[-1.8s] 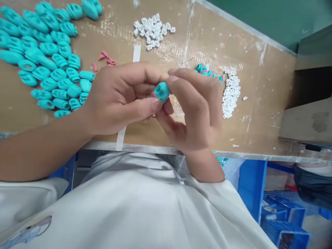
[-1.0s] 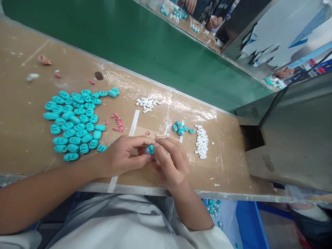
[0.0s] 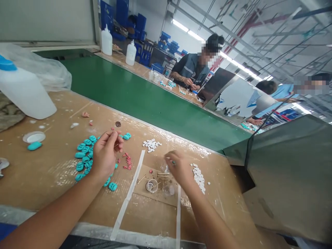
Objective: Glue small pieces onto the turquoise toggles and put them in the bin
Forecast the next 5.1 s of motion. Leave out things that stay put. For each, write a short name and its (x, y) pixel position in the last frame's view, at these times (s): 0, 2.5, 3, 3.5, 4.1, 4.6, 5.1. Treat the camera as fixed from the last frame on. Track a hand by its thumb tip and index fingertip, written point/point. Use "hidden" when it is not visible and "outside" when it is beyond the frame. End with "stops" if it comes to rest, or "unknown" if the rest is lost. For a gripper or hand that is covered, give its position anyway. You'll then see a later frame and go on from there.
turquoise toggle: (126, 137) hidden hidden (139, 160) (152, 186) (153, 189) (154, 190)
wooden toothpick: hidden hidden hidden (160, 179) (173, 182) (169, 186) (166, 186)

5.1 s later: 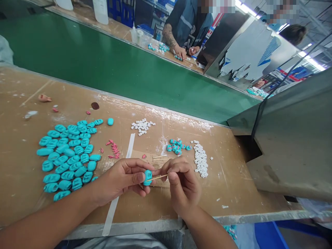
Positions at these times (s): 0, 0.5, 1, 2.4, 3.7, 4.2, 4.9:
turquoise toggle: (148, 178) (148, 177) (148, 171) (148, 169) (98, 121) (103, 123) (119, 139)
wooden toothpick: (158, 178) (158, 176) (169, 177) (157, 184) hidden hidden hidden
left hand: (150, 176)/(154, 171) (151, 176)/(154, 170) (150, 178)/(146, 169) (149, 180)/(143, 171) (99, 120)/(96, 117) (105, 122)/(100, 120) (123, 143)/(118, 135)
right hand: (172, 173)/(168, 179) (173, 171)/(170, 177) (178, 189)/(178, 196) (160, 195)/(161, 208) (118, 158)/(124, 159) (129, 154)/(127, 156) (134, 134)/(139, 132)

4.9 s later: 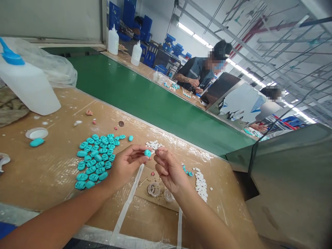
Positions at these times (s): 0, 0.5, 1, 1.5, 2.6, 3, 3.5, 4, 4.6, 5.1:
turquoise toggle: (148, 154) (151, 159) (154, 164) (154, 162) (152, 161) (152, 160) (153, 162) (156, 169) (163, 181) (159, 184)
small pink piece: (156, 152) (159, 160) hidden hidden hidden hidden hidden hidden hidden hidden
left hand: (151, 157)/(147, 151) (153, 160)/(155, 155) (153, 163)/(158, 158) (156, 164)/(157, 156) (153, 160)/(155, 157) (153, 160)/(153, 157) (153, 163)/(154, 158) (156, 171)/(161, 163) (163, 184)/(169, 176) (158, 182)/(168, 177)
right hand: (158, 152)/(159, 151) (158, 165)/(165, 165) (157, 173)/(156, 175) (160, 169)/(153, 170) (159, 170)/(149, 169) (158, 167)/(149, 169) (153, 165)/(154, 160) (153, 177)/(152, 161) (161, 190)/(163, 173) (161, 187)/(162, 174)

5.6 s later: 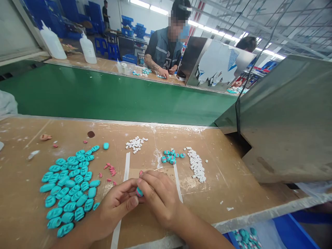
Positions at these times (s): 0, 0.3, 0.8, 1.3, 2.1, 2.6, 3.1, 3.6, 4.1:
turquoise toggle: (140, 192) (136, 194) (135, 197) (184, 159) hidden hidden hidden hidden hidden
turquoise toggle: (106, 146) (106, 146) (106, 146) (106, 146) (109, 146) (112, 146) (123, 172) (126, 168) (129, 168)
left hand: (140, 195)/(150, 187) (140, 191)/(150, 188) (140, 199)/(145, 196) (105, 151)/(108, 149) (95, 150)/(98, 148) (92, 148)/(98, 147) (129, 165)/(131, 163) (134, 170)/(132, 161) (136, 171)/(134, 163)
right hand: (145, 198)/(135, 184) (143, 198)/(133, 184) (144, 202)/(134, 189) (183, 163)/(183, 161) (115, 154)/(108, 150) (108, 147)/(112, 148) (146, 172)/(141, 172) (150, 187)/(148, 186) (148, 188)/(147, 188)

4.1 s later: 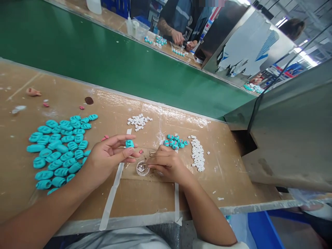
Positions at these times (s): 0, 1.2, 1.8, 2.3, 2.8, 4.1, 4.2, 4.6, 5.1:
turquoise toggle: (130, 144) (140, 166) (140, 166) (140, 166) (126, 148) (133, 168) stops
wooden toothpick: (145, 167) (152, 166) (149, 167) (150, 166) hidden (144, 176) stops
left hand: (138, 148)/(135, 140) (149, 172)/(150, 159) (147, 170)/(149, 158) (146, 170)/(149, 159) (136, 150)/(128, 146) (141, 168)/(133, 170) stops
right hand: (147, 167)/(145, 168) (164, 161)/(158, 165) (158, 163)/(152, 169) (161, 163)/(155, 168) (146, 164)/(145, 167) (149, 189)/(146, 196) (147, 186)/(146, 195) (145, 185)/(143, 194) (152, 183)/(149, 190)

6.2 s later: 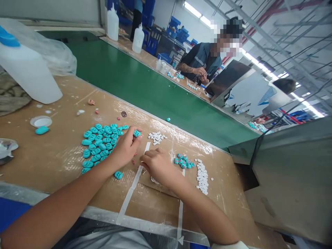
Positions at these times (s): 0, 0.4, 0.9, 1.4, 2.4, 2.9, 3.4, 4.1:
turquoise toggle: (137, 133) (137, 134) (140, 136) (144, 143) (147, 147) (156, 167) (160, 175) (160, 179)
small pink piece: hidden hidden (153, 144) (152, 147) hidden hidden (165, 189) (161, 182)
turquoise toggle with white insert: (169, 120) (169, 120) (169, 120) (169, 120) (167, 144) stops
left hand: (143, 138)/(143, 134) (141, 136)/(142, 128) (149, 140)/(147, 135) (153, 146)/(151, 141) (158, 152)/(154, 145) (166, 177)/(165, 170) (168, 182)/(172, 174) (159, 184)/(176, 170)
right hand: (141, 163)/(144, 166) (132, 164)/(132, 168) (153, 146)/(151, 151) (155, 141)/(156, 148) (166, 146)/(165, 141) (167, 181)/(162, 172) (170, 192)/(167, 188) (166, 183)/(162, 183)

